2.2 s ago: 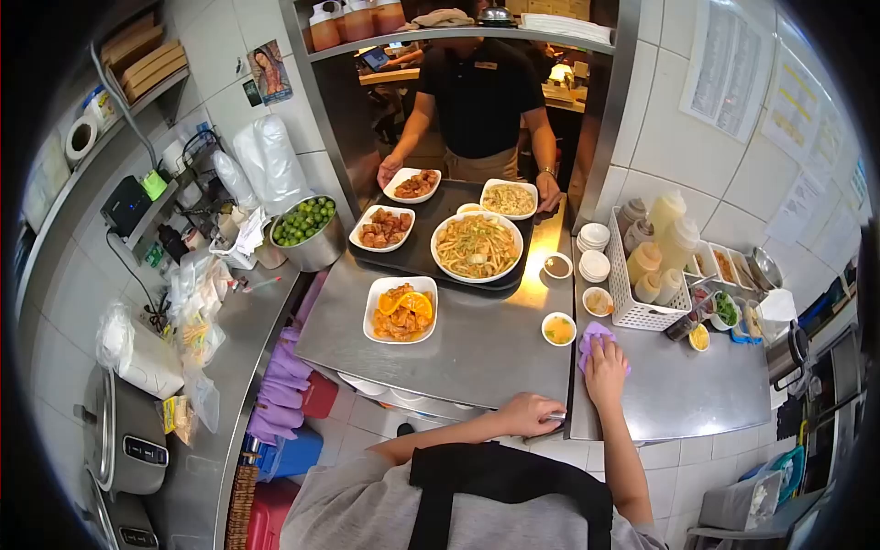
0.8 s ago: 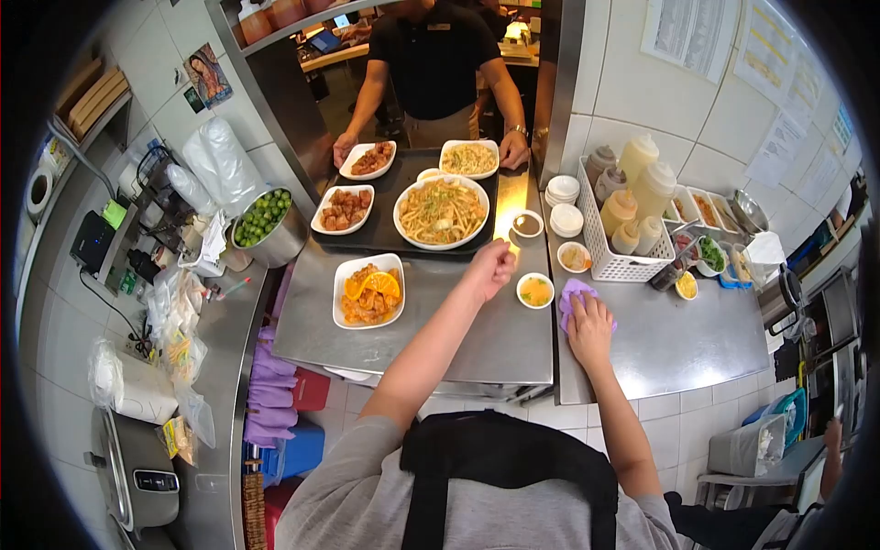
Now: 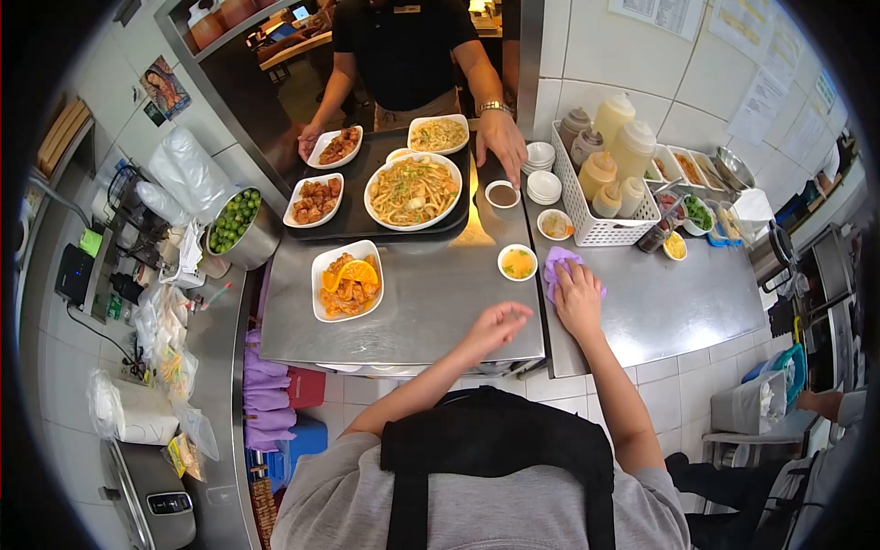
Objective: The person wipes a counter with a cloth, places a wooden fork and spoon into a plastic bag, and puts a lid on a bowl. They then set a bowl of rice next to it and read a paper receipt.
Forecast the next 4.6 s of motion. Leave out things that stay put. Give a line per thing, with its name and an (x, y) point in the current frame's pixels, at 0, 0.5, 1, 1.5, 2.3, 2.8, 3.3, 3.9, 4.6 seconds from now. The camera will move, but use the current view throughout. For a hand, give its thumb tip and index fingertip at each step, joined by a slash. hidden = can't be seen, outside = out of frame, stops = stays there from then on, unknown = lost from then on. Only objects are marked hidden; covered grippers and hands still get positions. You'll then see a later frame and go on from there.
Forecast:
purple cleaning cloth: (561, 267) (557, 267) (536, 256) (494, 198) (613, 278) (740, 328) (735, 288) (448, 426) (282, 489)
small white cup of yellow sauce: (517, 263) (522, 264) (505, 269) (502, 254) (498, 233) stops
left hand: (523, 316)/(530, 310) (528, 286)/(517, 237) (513, 287)/(498, 231) unknown
right hand: (560, 285)/(562, 265) (559, 287)/(555, 266) (545, 273)/(539, 247) (480, 206)/(500, 187) (612, 293)/(620, 272) (744, 311)/(746, 314) (724, 289)/(726, 279) (441, 410)/(442, 411) (355, 359)/(371, 319)

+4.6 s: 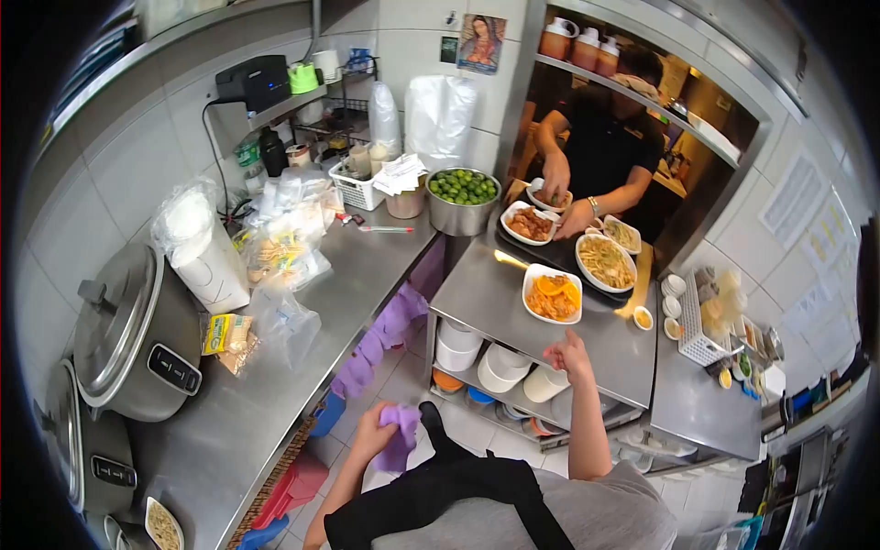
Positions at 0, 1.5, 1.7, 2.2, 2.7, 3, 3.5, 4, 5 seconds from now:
purple cleaning cloth: (397, 434) (371, 242) stops
folded white paper napkin: hidden hidden hidden hidden hidden hidden (188, 205) (330, 230) (317, 294)
clear plastic bag with blue print: (286, 330) (286, 330) (286, 330) (286, 330) (286, 330) (286, 330) (286, 330) (286, 322) (321, 286)
left hand: (393, 421)/(392, 405) (294, 304)/(283, 279) (210, 315)/(199, 312) (224, 326)/(248, 303) (240, 347)/(242, 337) (241, 351)/(240, 341) (260, 349)/(257, 341) (289, 342)/(290, 328) (350, 291)/(350, 260)
right hand: (557, 348)/(568, 328) (254, 266)/(242, 293) (240, 297)/(210, 297) (232, 256)/(221, 243) (188, 204)/(183, 204) (190, 205)/(184, 205) (186, 207)/(184, 208) (338, 225)/(345, 203) (327, 278)/(316, 274)

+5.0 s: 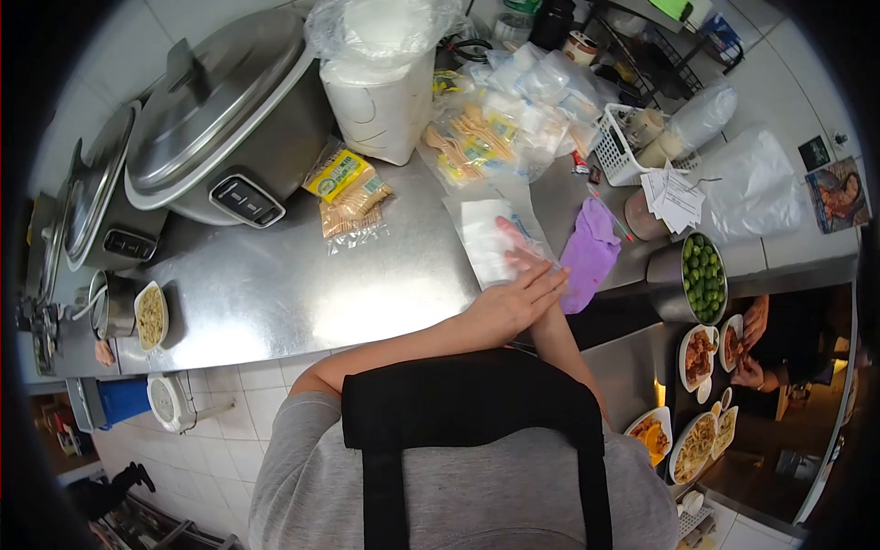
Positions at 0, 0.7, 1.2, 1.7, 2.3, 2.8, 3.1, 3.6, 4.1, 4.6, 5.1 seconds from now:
folded white paper napkin: (488, 236) (379, 277) (374, 282) stops
clear plastic bag with blue print: (500, 236) (419, 274) (409, 280) (411, 269) (414, 275) stops
wooden spoon: hidden hidden hidden hidden (519, 175) (384, 258) (368, 280) (384, 275) (351, 322) (300, 362) (300, 380)
wooden fork: hidden hidden hidden hidden hidden (490, 140) (492, 136) (484, 212) (354, 319) (305, 364) (304, 381)
left hand: (528, 308)/(562, 281) (419, 327)/(429, 306) (369, 291)/(369, 278) (376, 282)/(374, 267) (390, 260)/(393, 243) (384, 222)/(398, 222) (352, 245)/(380, 236) (367, 253)/(374, 244) (320, 306)/(329, 299) (286, 357)/(284, 348) (261, 363)/(252, 352)
right hand: (516, 244)/(507, 222) (400, 275)/(393, 253) (392, 274)/(392, 252) (502, 170)/(509, 178) (519, 179)/(523, 178) (516, 157)/(520, 155) (512, 145)/(516, 146) (508, 238)/(504, 243) (373, 331)/(368, 340) (346, 384)/(349, 385) (352, 390)/(347, 391)

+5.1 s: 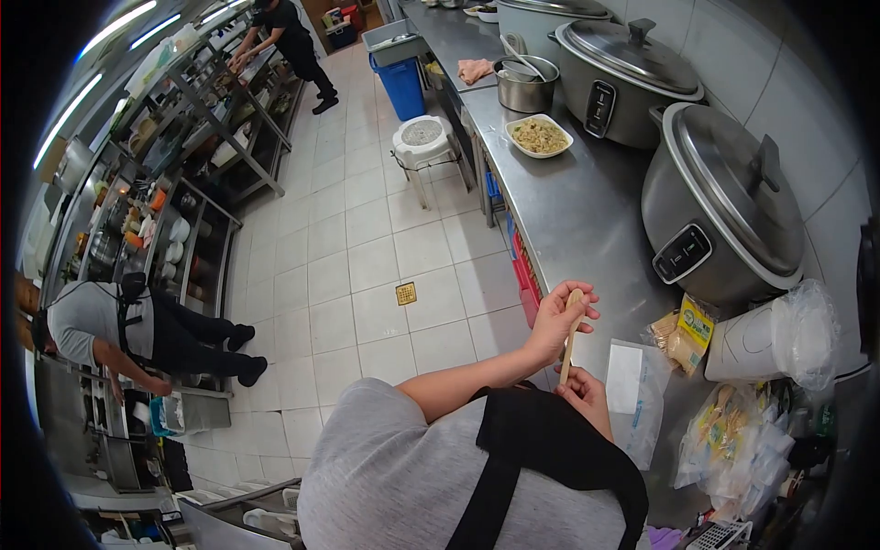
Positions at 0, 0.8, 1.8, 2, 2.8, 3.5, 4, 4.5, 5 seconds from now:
wooden spoon: (569, 334) (641, 390) outside outside (477, 518) (472, 417) (515, 420) stops
wooden fork: (569, 338) (639, 393) outside outside (474, 519) (471, 420) (513, 422) stops
left hand: (588, 298)/(590, 286) (687, 373)/(682, 374) outside outside (532, 520)/(523, 529) (486, 432)/(486, 445) (495, 434)/(501, 438) (491, 430)/(498, 439) (490, 439)/(497, 443)
right hand: (561, 383)/(556, 377) (604, 419)/(604, 412) outside/(496, 548) outside/(467, 546) (453, 516)/(444, 509) (455, 450)/(449, 450) (481, 443)/(472, 443) (486, 443)/(477, 436) (478, 447)/(469, 442)

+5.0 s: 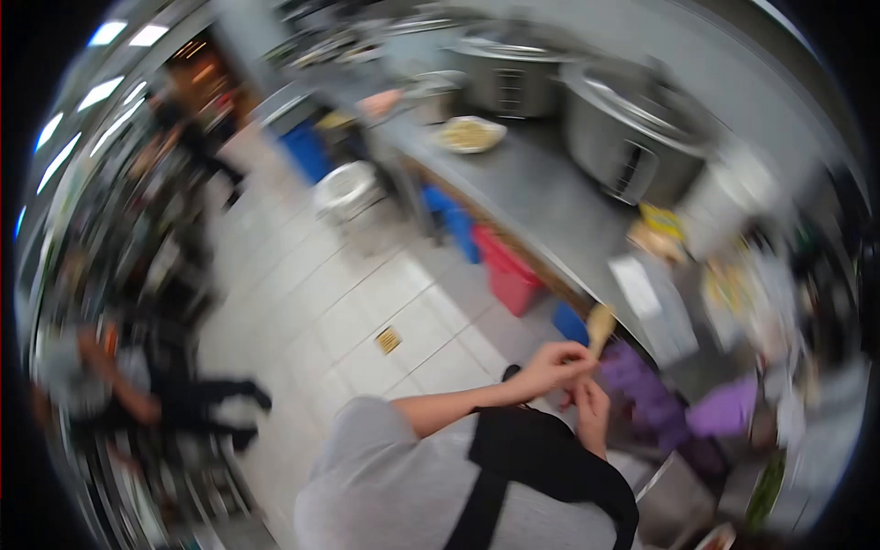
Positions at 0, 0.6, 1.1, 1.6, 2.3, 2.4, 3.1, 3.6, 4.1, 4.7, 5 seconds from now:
folded white paper napkin: (635, 286) (635, 286) (635, 286) (635, 286) (635, 286) (635, 286) (635, 286) (635, 286) (636, 307) (631, 300) (659, 296)
clear plastic bag with blue print: (653, 308) (653, 308) (653, 308) (653, 308) (653, 308) (653, 308) (653, 308) (658, 298) (653, 320) (650, 321) (664, 324)
wooden spoon: (594, 344) (647, 492) outside outside (644, 536) (651, 516) (689, 403) (679, 364) (684, 342) (689, 324) (695, 320)
wooden fork: (594, 346) (644, 493) outside outside (643, 536) (649, 515) (689, 401) (679, 363) (684, 341) (689, 324) (695, 320)
left hand: (588, 363)/(593, 366) (630, 501)/(631, 502) outside outside (641, 540)/(640, 542) (647, 522)/(647, 523) (683, 368)/(693, 368) (677, 333)/(689, 327) (704, 306)/(709, 305) (694, 314)/(687, 312) (707, 311)/(699, 307)
right hand: (578, 384)/(566, 387) (606, 513)/(594, 510) outside outside outside/(605, 547) (613, 542)/(614, 533) (673, 433)/(668, 424) (675, 396)/(668, 395) (683, 371)/(676, 372) (700, 344)/(693, 349) (700, 343)/(695, 343)

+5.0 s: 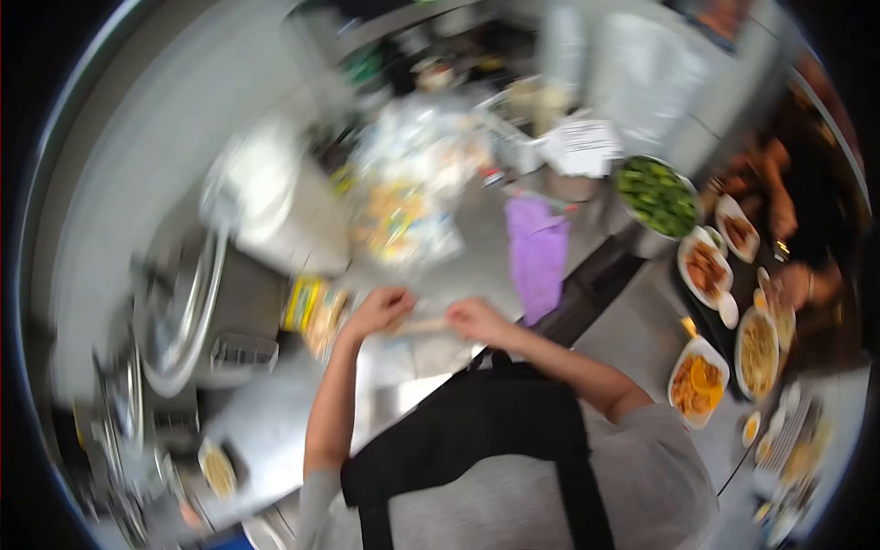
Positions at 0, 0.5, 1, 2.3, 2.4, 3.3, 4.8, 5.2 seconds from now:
folded white paper napkin: (385, 354) (381, 306) hidden (400, 325) (402, 325) (405, 349) (399, 368) (403, 367)
clear plastic bag with blue print: (419, 344) (414, 274) (448, 237) (428, 320) (431, 320) (422, 335) (390, 325) (392, 326)
wooden spoon: (419, 324) (422, 305) hidden hidden hidden hidden (398, 360) (399, 361)
wooden fork: (419, 324) (425, 302) hidden hidden hidden hidden (398, 349) (398, 352)
left hand: (412, 303)/(405, 311) (410, 222)/(409, 231) (427, 221)/(428, 226) (390, 370)/(390, 362) (390, 370)/(390, 362) (368, 377)/(359, 372) (376, 348)/(399, 338) (375, 350)/(400, 338)
right hand: (448, 321)/(447, 327) (456, 287)/(464, 282) (463, 216)/(467, 193) (471, 292)/(462, 282) (435, 355)/(420, 339) (453, 280)/(461, 285) (373, 230)/(372, 232) (385, 260)/(387, 265)

